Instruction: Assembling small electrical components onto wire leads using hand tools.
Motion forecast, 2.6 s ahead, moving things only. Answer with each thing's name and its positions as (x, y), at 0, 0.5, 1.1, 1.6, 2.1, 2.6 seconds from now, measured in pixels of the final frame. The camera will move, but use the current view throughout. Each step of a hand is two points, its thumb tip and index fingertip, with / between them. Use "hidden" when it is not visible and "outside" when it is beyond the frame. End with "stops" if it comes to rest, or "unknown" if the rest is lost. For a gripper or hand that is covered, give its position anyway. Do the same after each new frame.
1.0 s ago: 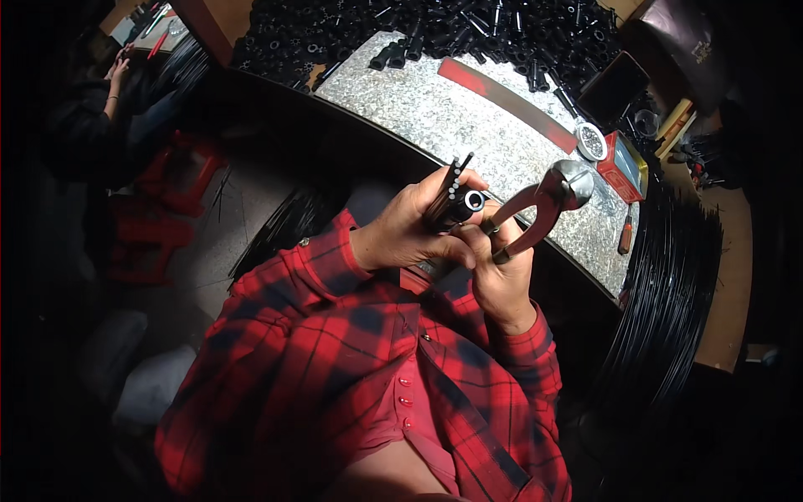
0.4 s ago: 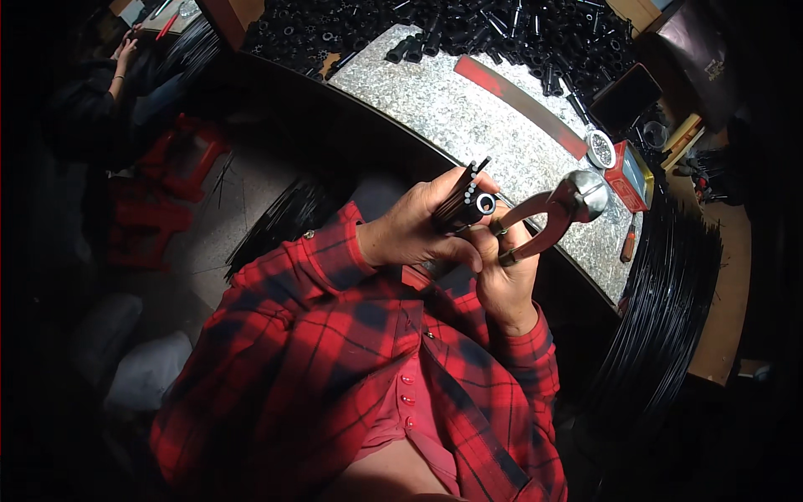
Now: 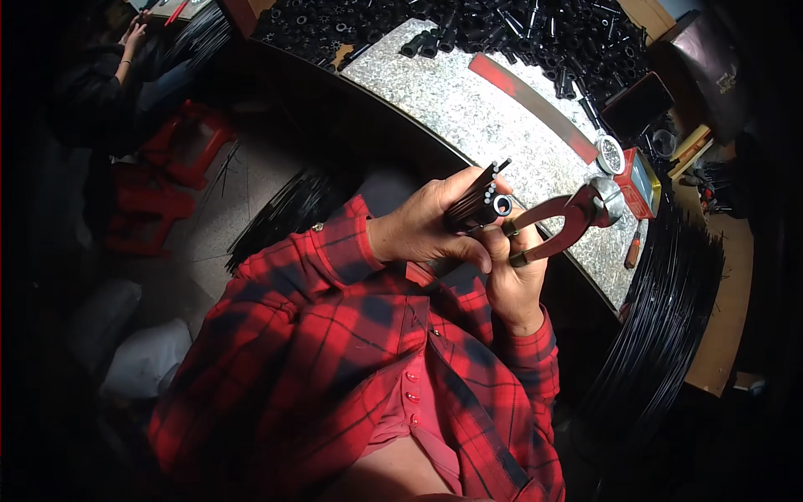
black tube with bundle of thin rods: (483, 207) (485, 206) (467, 203) (409, 156) (430, 155) (443, 164)
metal pincers with green grips: (580, 212) (568, 240) (557, 258) (495, 184) (479, 221) (487, 223)
left hand: (491, 275)/(507, 189) (486, 276)/(504, 192) (473, 271)/(499, 186) (429, 231)/(459, 164) (461, 231)/(468, 199) (469, 240)/(474, 203)
right hand: (485, 228)/(485, 223) (481, 228)/(481, 223) (467, 225)/(475, 217) (473, 240)/(486, 202) (512, 265)/(513, 209) (512, 250)/(521, 210)

